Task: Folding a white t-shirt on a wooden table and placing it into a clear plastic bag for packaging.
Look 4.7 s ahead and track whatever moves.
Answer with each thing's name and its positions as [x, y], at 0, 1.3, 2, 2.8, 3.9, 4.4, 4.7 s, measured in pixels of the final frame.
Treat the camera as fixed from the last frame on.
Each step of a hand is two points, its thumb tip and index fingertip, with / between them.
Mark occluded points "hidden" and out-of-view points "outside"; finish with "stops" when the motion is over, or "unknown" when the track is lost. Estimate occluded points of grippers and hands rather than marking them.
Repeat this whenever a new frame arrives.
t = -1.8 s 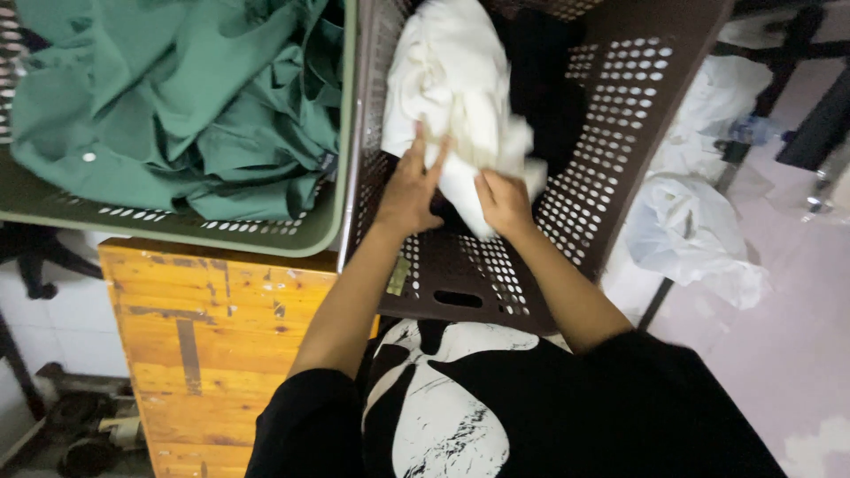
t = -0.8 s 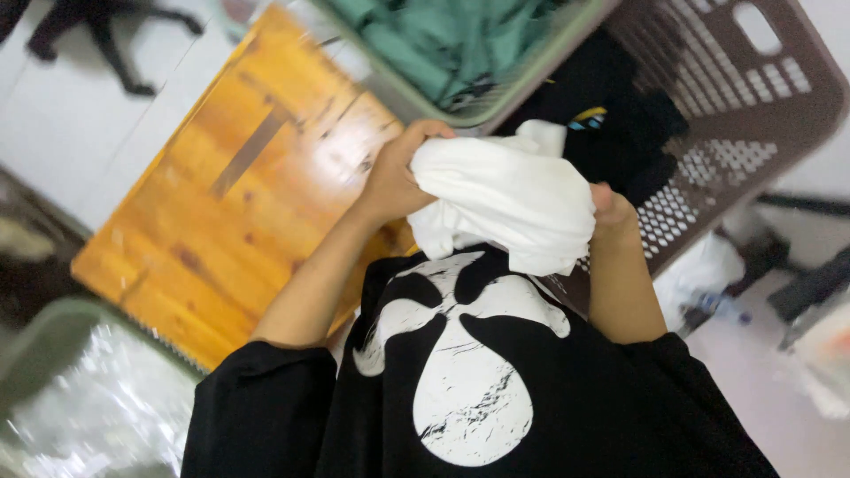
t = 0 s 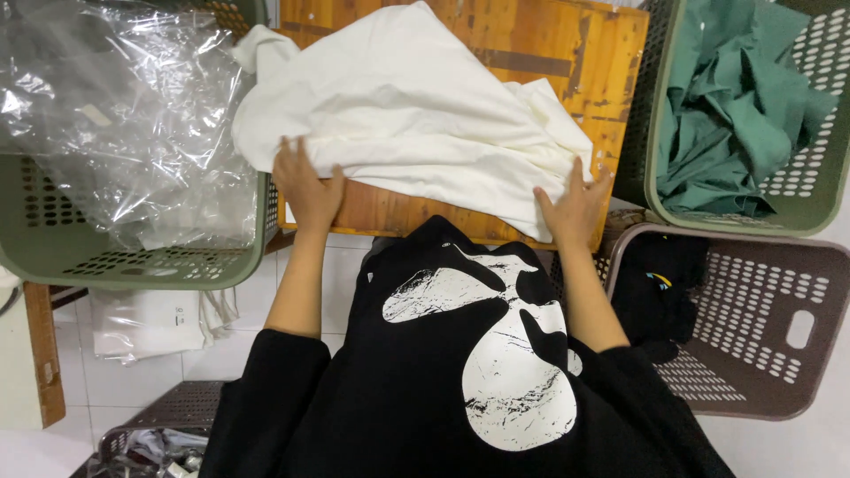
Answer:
white t-shirt: [405, 122] [423, 146] [390, 155] [515, 99] [467, 114] [432, 57] [443, 112]
left hand: [337, 170]/[299, 137] [325, 208]/[304, 189] [481, 220]/[487, 209] [512, 224]/[515, 215] [393, 134]/[399, 141] [301, 109]/[309, 97] [350, 192]/[302, 207]
right hand: [537, 189]/[579, 159] [564, 178]/[566, 181] [522, 153]/[476, 175] [467, 148]/[458, 141] [557, 124]/[545, 112] [524, 129]/[507, 111] [488, 238]/[468, 228]

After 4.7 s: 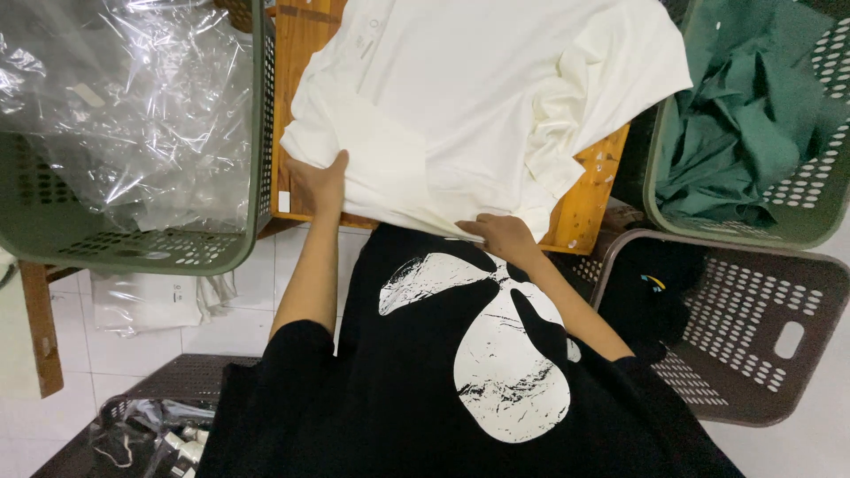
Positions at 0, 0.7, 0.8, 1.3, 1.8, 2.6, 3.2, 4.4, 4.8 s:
white t-shirt: [471, 100] [418, 114] [414, 115] [423, 110] [474, 111] [452, 112] outside [436, 139] [439, 141]
left hand: [348, 155]/[289, 154] [179, 189]/[173, 192] [182, 182]/[163, 193] [399, 235]/[394, 178] [390, 239]/[382, 232] [277, 156]/[281, 161] [126, 46]/[148, 54] [184, 208]/[184, 229] [222, 213]/[216, 227]
right hand: [478, 242]/[460, 227] [474, 218]/[472, 201] [502, 186]/[506, 153] [564, 196]/[564, 182] [710, 176]/[721, 171] [560, 233]/[568, 237] unknown

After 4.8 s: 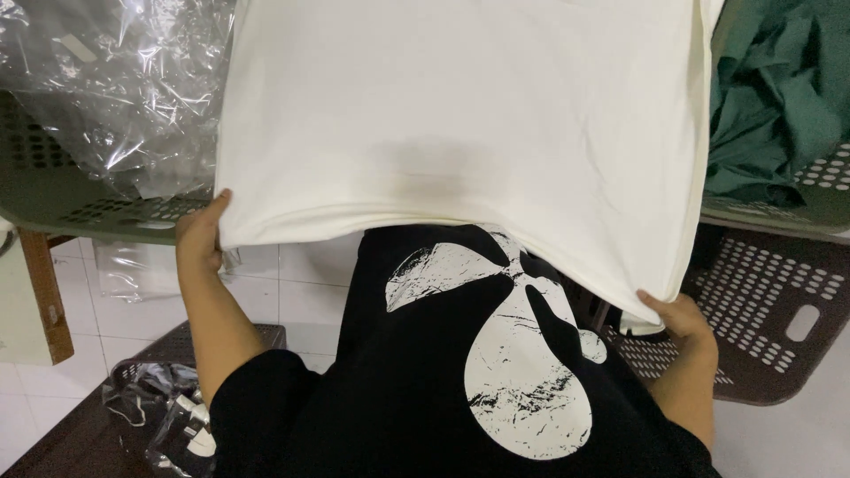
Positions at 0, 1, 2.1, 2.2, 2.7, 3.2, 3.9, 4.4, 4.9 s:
white t-shirt: [465, 119] [473, 129] [533, 70] [550, 89] [481, 122] [471, 128] [478, 107] [492, 74] [476, 86]
left hand: [227, 194]/[221, 207] [273, 249]/[283, 244] [181, 32]/outside [245, 90]/[198, 69] [243, 164]/[251, 175] [240, 223]/[249, 225] [167, 103]/[181, 109] outside [232, 92]/[234, 89]
right hand: [639, 294]/[653, 290] [690, 316]/[687, 328] outside outside [707, 250]/[694, 253] [667, 286]/[667, 285] [765, 230]/[801, 210] [745, 115]/[769, 94] [617, 192]/[598, 160]

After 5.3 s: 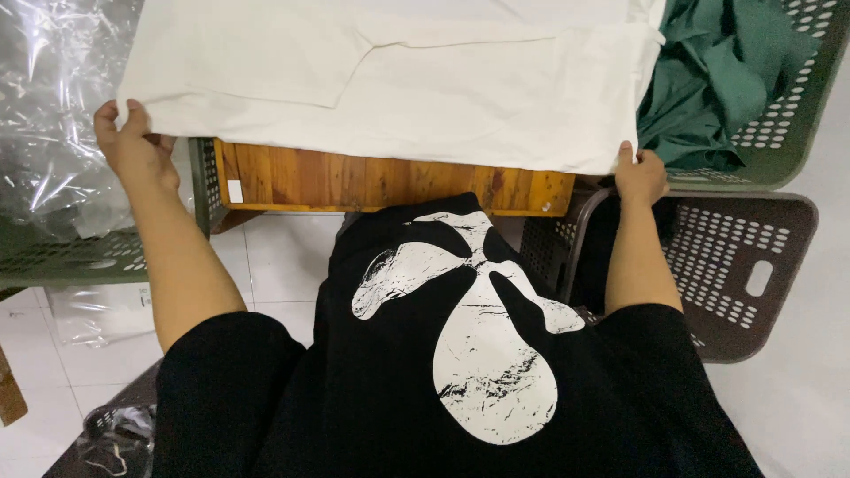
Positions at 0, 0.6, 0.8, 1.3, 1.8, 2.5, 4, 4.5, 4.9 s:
white t-shirt: [392, 77] [437, 100] [435, 106] [440, 97] [436, 96] [409, 111] [423, 99] [436, 107] [440, 110]
left hand: [137, 103]/[124, 105] [232, 168]/[210, 154] [216, 179]/[212, 156] [237, 183]/[232, 166] [222, 182]/[231, 187] [156, 192]/[154, 184] [375, 98]/[374, 87] [321, 92]/[332, 72] [333, 78]/[326, 58]
right hand: [628, 143]/[632, 158] [680, 201]/[717, 197] [603, 139]/[618, 117] [368, 102]/[373, 78] [385, 49]/[383, 60] [579, 182]/[598, 159] [656, 134]/[672, 145] [689, 135]/[702, 126] [538, 104]/[540, 85]

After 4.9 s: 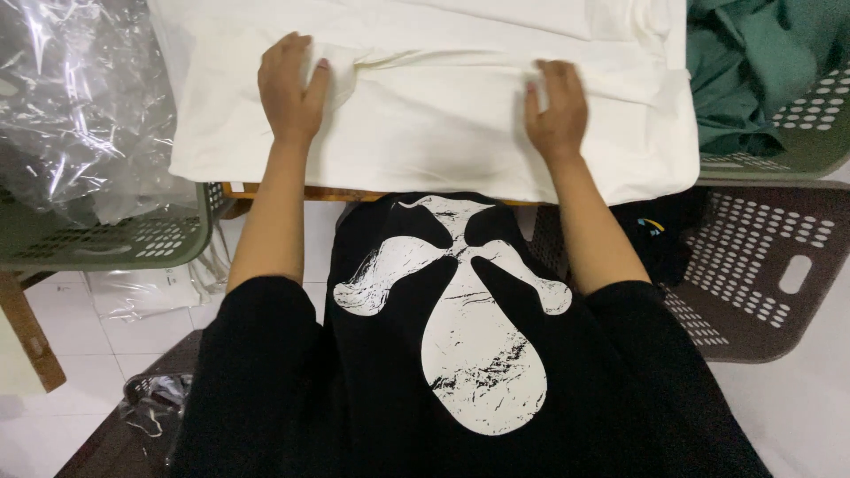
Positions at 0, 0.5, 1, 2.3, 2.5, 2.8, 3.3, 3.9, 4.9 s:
white t-shirt: [432, 93] [417, 100] [407, 99] [422, 94] [420, 88] [416, 77] [434, 76] [429, 75] [423, 87]
left hand: [320, 63]/[313, 42] [270, 92]/[234, 87] [221, 86]/[216, 78] [272, 119]/[257, 80] [273, 121]/[258, 79] [362, 108]/[350, 66] [421, 109]/[409, 68] [401, 97]/[406, 71] [351, 108]/[375, 85]
right hand: [536, 83]/[537, 63] [329, 80]/[344, 67] [324, 105]/[356, 114] [531, 157]/[556, 128] [625, 162]/[635, 145] [666, 135]/[677, 168] [689, 173]/[658, 183] [712, 152]/[726, 141] [692, 132]/[682, 139]

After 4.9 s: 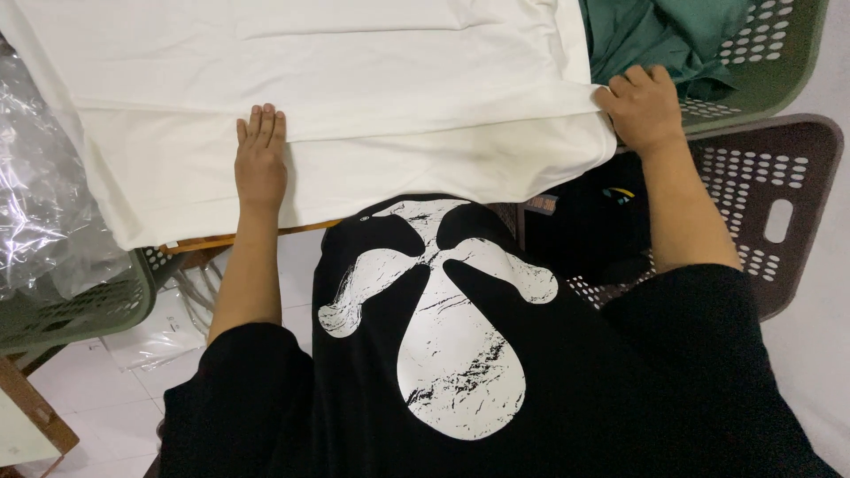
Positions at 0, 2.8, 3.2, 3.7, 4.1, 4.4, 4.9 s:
white t-shirt: [325, 106] [336, 113] [339, 124] [355, 170] [362, 157] [339, 178] [348, 172]
left hand: [264, 141]/[279, 114] outside [9, 13]/outside [103, 124]/[89, 140] [181, 185]/[155, 171] [38, 155]/[30, 150] [172, 303]/[177, 290]
right hand: [622, 92]/[611, 102] outside outside [651, 58]/[696, 23] [641, 92]/[646, 94] [685, 94]/[673, 49] [624, 180]/[612, 153]

